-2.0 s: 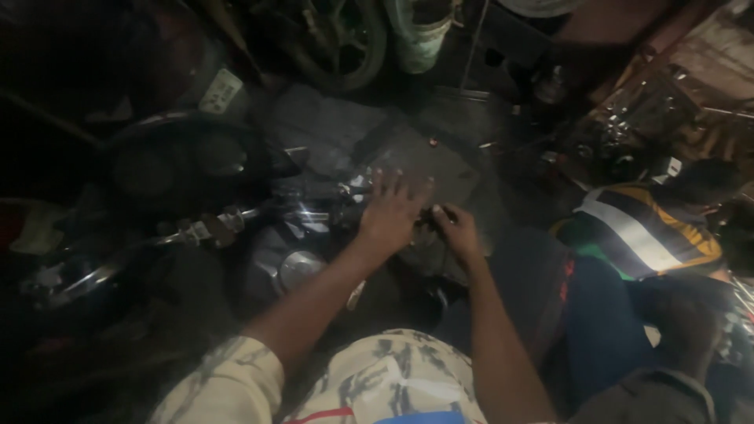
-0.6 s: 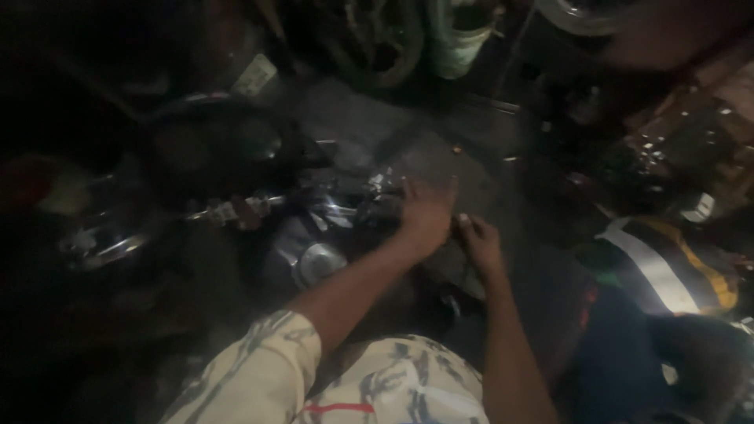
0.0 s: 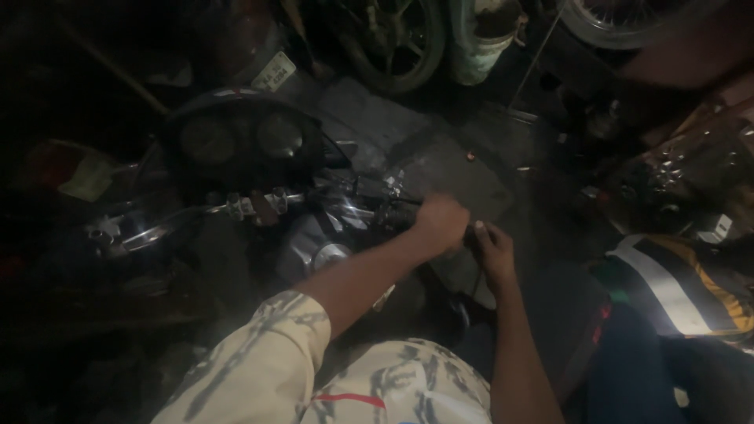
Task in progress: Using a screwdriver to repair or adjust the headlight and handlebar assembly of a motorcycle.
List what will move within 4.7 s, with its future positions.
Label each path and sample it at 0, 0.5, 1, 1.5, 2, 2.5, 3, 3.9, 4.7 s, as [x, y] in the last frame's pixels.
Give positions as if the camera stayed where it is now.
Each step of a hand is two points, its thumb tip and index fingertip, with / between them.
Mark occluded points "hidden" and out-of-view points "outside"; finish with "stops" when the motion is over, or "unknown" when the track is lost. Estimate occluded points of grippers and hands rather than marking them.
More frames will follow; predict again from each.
green-handled screwdriver with yellow shaft: [481, 273] [479, 274] [482, 272] hidden hidden hidden hidden [511, 275] [481, 292]
chrome motorcycle handlebar assembly: [259, 205] [259, 203] [261, 202] [261, 202] [273, 195] [269, 200] [260, 196] [255, 208] [245, 212]
left hand: [456, 236]/[453, 226] [459, 230]/[470, 194] [463, 226]/[468, 205] [471, 223]/[472, 189] [464, 224]/[454, 220] [477, 218]/[468, 201] [464, 225]/[459, 212] [399, 249]/[395, 244] [389, 237]/[389, 243]
right hand: [478, 223]/[471, 236] [476, 222]/[470, 233] [476, 220]/[467, 228] [480, 228]/[471, 239] [484, 223]/[470, 234] [484, 224]/[471, 232] [475, 218]/[470, 223] [589, 350]/[593, 334] [658, 350]/[577, 342]

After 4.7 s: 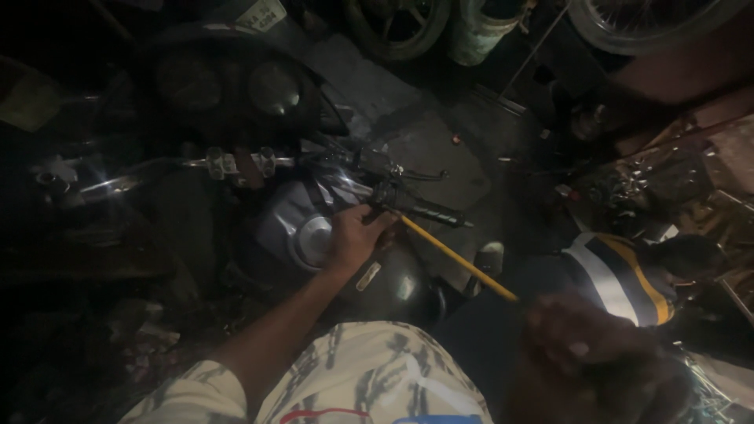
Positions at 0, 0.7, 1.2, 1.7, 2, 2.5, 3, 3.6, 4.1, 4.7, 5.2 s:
green-handled screwdriver with yellow shaft: [501, 290] [478, 204] [464, 198] [495, 216] [484, 191] [497, 214] [496, 225] [509, 218] [514, 266] [499, 251] [511, 194]
left hand: [395, 215]/[393, 222] [393, 208]/[392, 216] [384, 207]/[391, 217] [397, 217]/[378, 224] [395, 219]/[378, 225] [390, 218]/[374, 227] [389, 221]/[375, 228] [386, 221]/[372, 227] [401, 219]/[376, 169] [401, 200]/[389, 146] [406, 201]/[388, 152]
right hand: [678, 371]/[597, 353] [621, 215]/[557, 245] [637, 158]/[583, 188] [659, 246]/[597, 283] [640, 180]/[569, 215] [638, 221]/[593, 191] [651, 265]/[575, 287] [652, 227]/[644, 205] [650, 312]/[618, 282] [576, 310]/[541, 294] [622, 222]/[577, 244]

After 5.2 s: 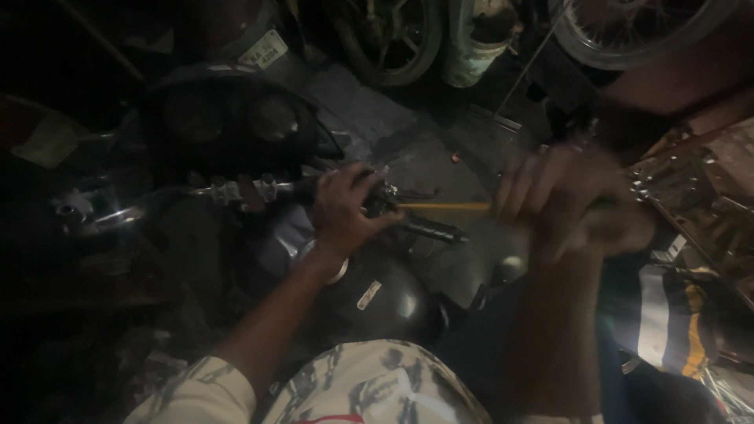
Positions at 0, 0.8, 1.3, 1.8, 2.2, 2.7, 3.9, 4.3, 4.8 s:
green-handled screwdriver with yellow shaft: [483, 207] [505, 186] [489, 187] [491, 182] [490, 197] [493, 230] [475, 203] [440, 207] [453, 171]
left hand: [400, 220]/[380, 175] [399, 222]/[381, 177] [394, 237]/[386, 175] [392, 235]/[383, 174] [386, 230]/[382, 178] [388, 221]/[381, 176] [403, 216]/[402, 204] [402, 216]/[402, 205] [396, 205]/[396, 198]
right hand: [583, 228]/[548, 251] [639, 149]/[606, 156] [604, 182]/[562, 185] [607, 201]/[579, 184] [581, 200]/[555, 185] [557, 282]/[542, 222] [510, 227]/[500, 197] [531, 236]/[517, 185] [485, 184]/[472, 162]

